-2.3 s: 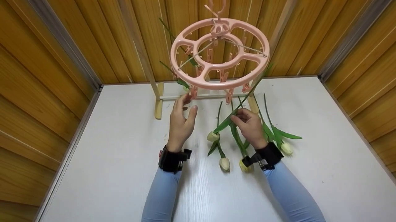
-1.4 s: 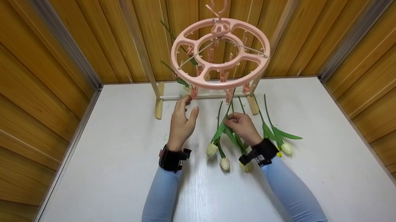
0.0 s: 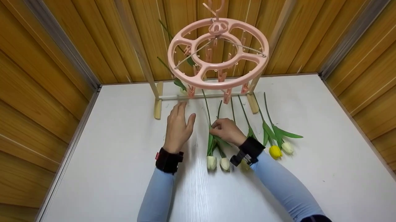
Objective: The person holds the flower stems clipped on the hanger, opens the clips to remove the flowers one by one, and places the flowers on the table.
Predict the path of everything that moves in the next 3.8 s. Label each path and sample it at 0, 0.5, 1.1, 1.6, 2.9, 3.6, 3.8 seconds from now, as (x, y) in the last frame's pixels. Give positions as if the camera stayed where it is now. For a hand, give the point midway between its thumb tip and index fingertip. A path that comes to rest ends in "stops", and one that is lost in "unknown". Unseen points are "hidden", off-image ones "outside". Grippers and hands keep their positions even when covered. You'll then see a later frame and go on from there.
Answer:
white tulip with green stem: (210, 133) (205, 139) stops
left hand: (193, 109) (192, 109) (192, 109) (192, 109) (190, 109) (187, 105) (184, 102)
right hand: (214, 132) (209, 140) (207, 142) (207, 141) (212, 141) (222, 127) (225, 120)

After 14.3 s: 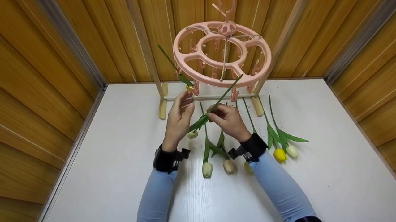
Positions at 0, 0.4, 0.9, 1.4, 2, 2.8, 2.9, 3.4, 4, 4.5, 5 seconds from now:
white tulip with spread leaves: (208, 114) (217, 118) (222, 121) (219, 123) (211, 125) (201, 135) (200, 135) (197, 137) (198, 140) stops
left hand: (195, 99) (194, 102) (191, 106) (188, 109) stops
right hand: (211, 115) (218, 120) (224, 121) (220, 125) (213, 126) (203, 134) (202, 135) (199, 136) (200, 140) (202, 140) (208, 137)

